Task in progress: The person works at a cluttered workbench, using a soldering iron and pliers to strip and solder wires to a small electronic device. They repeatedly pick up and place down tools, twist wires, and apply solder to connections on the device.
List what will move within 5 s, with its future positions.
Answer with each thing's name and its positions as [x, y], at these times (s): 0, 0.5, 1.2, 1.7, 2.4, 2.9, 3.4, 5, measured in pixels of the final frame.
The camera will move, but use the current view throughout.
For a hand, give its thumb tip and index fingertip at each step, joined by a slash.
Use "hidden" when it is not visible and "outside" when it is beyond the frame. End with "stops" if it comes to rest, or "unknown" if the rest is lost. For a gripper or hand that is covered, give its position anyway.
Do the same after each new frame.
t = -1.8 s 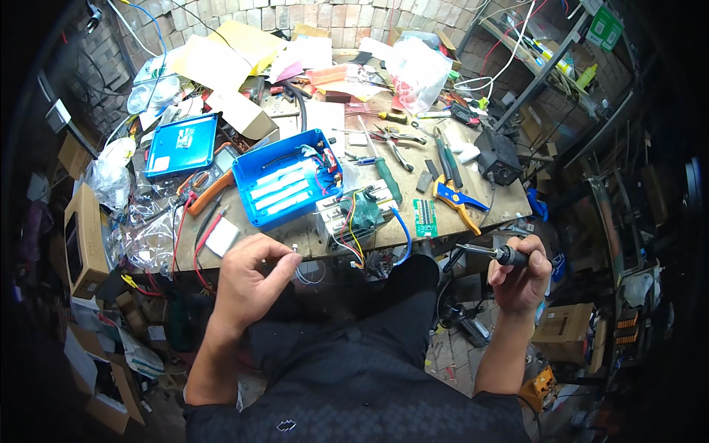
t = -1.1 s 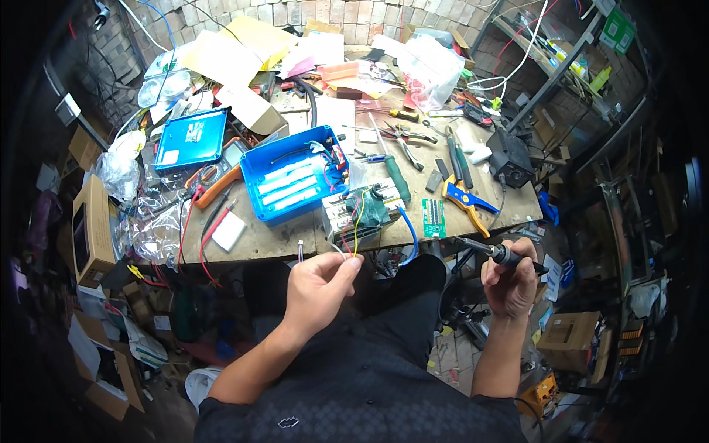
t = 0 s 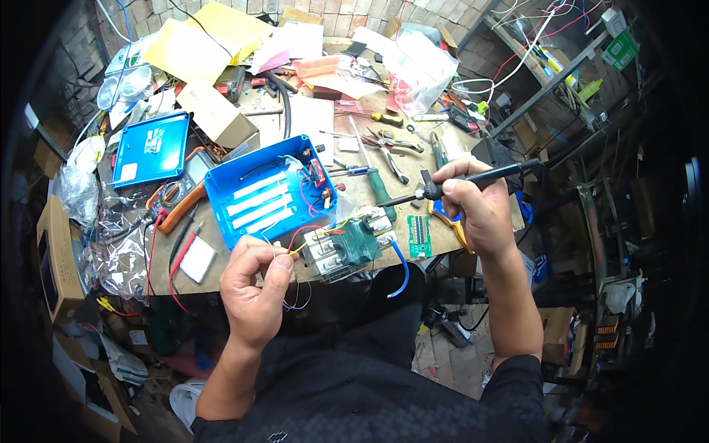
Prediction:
black soldering iron: [452, 186] [441, 175] [436, 177] [436, 176] [435, 168] [436, 168] [435, 167] [443, 180]
yellow, red and black wire harness: [305, 240] [303, 238] [302, 240] [301, 234] [297, 234] [299, 207] [302, 202] [300, 208]
piece of silver solder wire: [269, 233] [268, 217] [269, 217] [265, 205] [259, 207] [249, 169] [248, 165] [246, 171]
left hand: [284, 258]/[285, 260] [282, 260]/[280, 258] [279, 260]/[278, 262] [276, 250]/[276, 251] [270, 251]/[274, 256] [265, 212]/[281, 216] [267, 206]/[279, 207] [275, 217]/[281, 222]
right hand: [448, 186]/[437, 181] [432, 178]/[420, 177] [424, 187]/[412, 180] [424, 182]/[412, 178] [421, 178]/[409, 177] [426, 183]/[412, 178] [425, 176]/[412, 174] [437, 186]/[422, 181]

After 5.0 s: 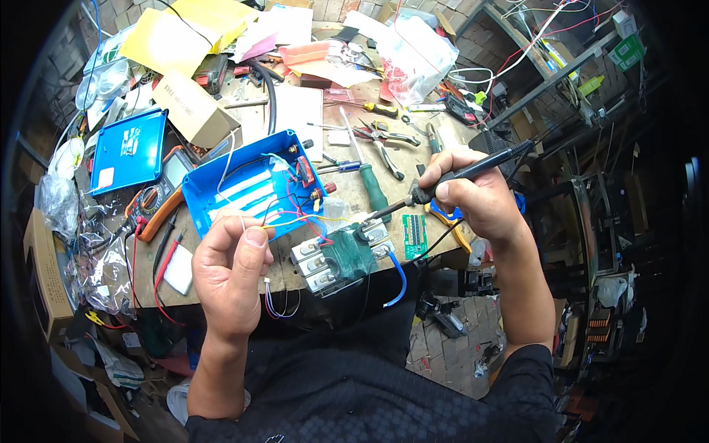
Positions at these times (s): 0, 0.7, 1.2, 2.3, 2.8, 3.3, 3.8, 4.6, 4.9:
black soldering iron: [445, 184] [447, 188] [449, 204] [482, 226] [414, 281] [408, 272] [405, 275] [395, 297] [393, 303]
yellow, red and black wire harness: [286, 220] [285, 218] [289, 230] [273, 215] [319, 157] [322, 162] [367, 195] [362, 173] [375, 192]
left hand: [258, 231]/[266, 235] [256, 227]/[265, 231] [261, 243]/[264, 244] [230, 222]/[247, 226] [299, 159]/[307, 169] [301, 164]/[311, 171] [363, 207]/[359, 210] [352, 183]/[355, 188] [361, 199]/[362, 201]
right hand: [439, 190]/[423, 183] [438, 195]/[424, 188] [442, 215]/[428, 203] [497, 234]/[482, 215] [395, 286]/[391, 267] [394, 275]/[388, 259] [394, 277]/[385, 264] [381, 296]/[374, 284] [376, 299]/[370, 287]

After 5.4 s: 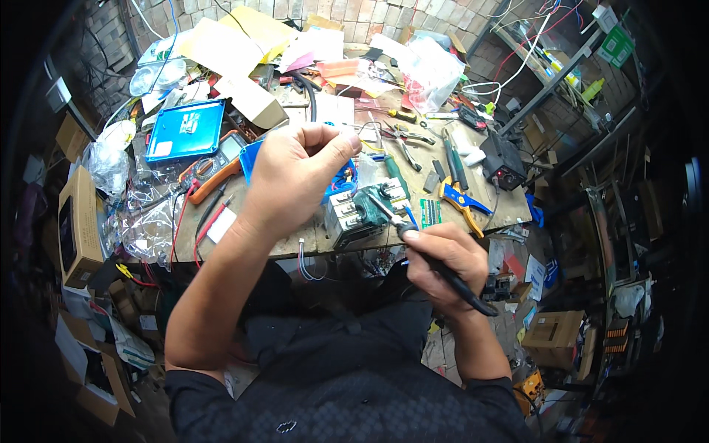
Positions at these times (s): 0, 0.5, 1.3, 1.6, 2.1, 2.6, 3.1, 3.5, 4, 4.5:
black soldering iron: [423, 250] [422, 225] [418, 223] [417, 228] [413, 232] [416, 229] [416, 230] [415, 230] [416, 229] [468, 222]
yellow, red and black wire harness: [371, 137] [378, 130] [390, 136] [393, 138] [392, 138] [387, 136] [365, 137] [346, 145] [309, 148] [204, 167]
piece of silver solder wire: hidden hidden hidden hidden hidden hidden hidden hidden [267, 123] [160, 170]
left hand: [357, 139]/[357, 145] [366, 126]/[365, 135] [382, 136]/[381, 144] [384, 140]/[382, 149] [381, 137]/[380, 148] [377, 133]/[378, 144] [344, 130]/[347, 139] [316, 130]/[323, 142] [275, 140]/[282, 150] [173, 182]/[180, 182]
right hand: [410, 250]/[410, 233] [412, 230]/[404, 215] [410, 228]/[400, 212] [409, 233]/[398, 215] [403, 238]/[395, 218] [406, 235]/[398, 217] [404, 235]/[396, 217] [404, 235]/[397, 217] [404, 234]/[397, 216] [452, 222]/[450, 204]

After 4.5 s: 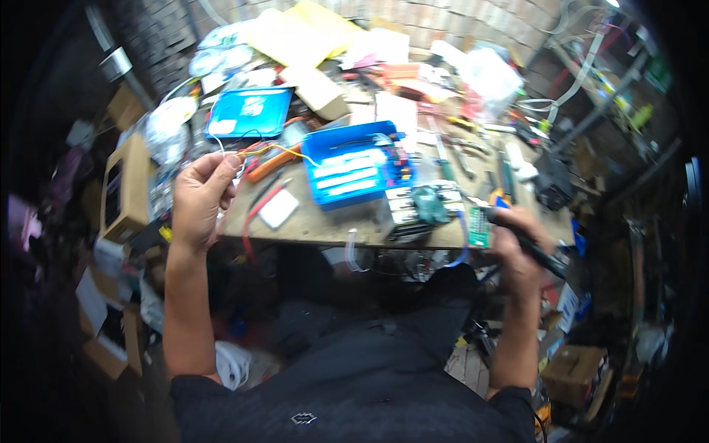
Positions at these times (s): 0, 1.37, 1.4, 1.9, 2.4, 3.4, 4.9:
black soldering iron: [514, 233] [594, 273] [594, 274] [603, 279] [606, 299] [589, 271] [569, 246]
yellow, red and black wire harness: [266, 147] [211, 182] [211, 184] [243, 214] [268, 179] hidden hidden
piece of silver solder wire: [220, 145] hidden hidden [227, 222] hidden hidden hidden
left hand: [233, 158]/[239, 159] [196, 194]/[203, 193] [196, 196]/[203, 195] [232, 229]/[242, 229] [248, 192]/[254, 194] [404, 302]/[409, 288] [333, 256]/[335, 255]
right hand: [499, 230]/[499, 212] [598, 281]/[597, 266] [598, 281]/[597, 266] [606, 287]/[606, 273] [605, 306]/[601, 302] [584, 283]/[580, 271] [571, 240]/[560, 240]

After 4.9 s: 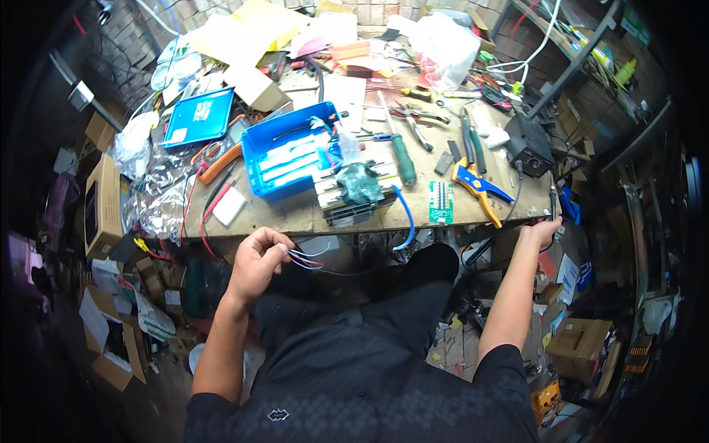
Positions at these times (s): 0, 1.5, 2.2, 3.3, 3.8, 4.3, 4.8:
black soldering iron: [554, 216] [553, 201] stops
red, white and blue wire harness: [307, 257] [286, 274] [300, 291] [320, 289] [331, 248] stops
piece of silver solder wire: hidden hidden hidden hidden [312, 232] [325, 234] [304, 198]
left hand: [283, 247]/[286, 245] [273, 262]/[281, 262] [288, 258]/[294, 258] [332, 284]/[336, 279] [302, 245]/[310, 243] [313, 248]/[319, 245] [293, 211]/[301, 209]
right hand: [559, 209]/[548, 210] [399, 297]/[395, 286] [340, 318]/[345, 317] [376, 292]/[388, 286] [430, 172]/[421, 162] [423, 184]/[405, 163] [392, 244]/[409, 195]

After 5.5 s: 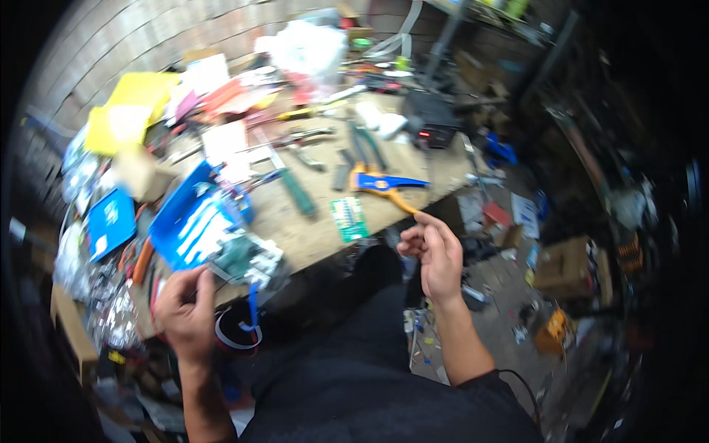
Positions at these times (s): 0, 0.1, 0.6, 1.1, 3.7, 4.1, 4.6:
black soldering iron: [471, 157] [471, 157] [481, 163] [502, 137] [257, 216] [278, 225] [285, 227]
piece of silver solder wire: [208, 264] [207, 262] [215, 259] [227, 252] [225, 243] stops
left hand: [205, 274]/[205, 273] [203, 273]/[202, 269] [214, 273]/[209, 271] [229, 263]/[224, 270] [228, 257]/[223, 264] stops
right hand: [431, 228]/[418, 216] [461, 209]/[446, 204] [498, 179]/[493, 180] [533, 186]/[517, 149] [294, 204]/[252, 193] [285, 216]/[270, 214] [285, 219]/[277, 220]

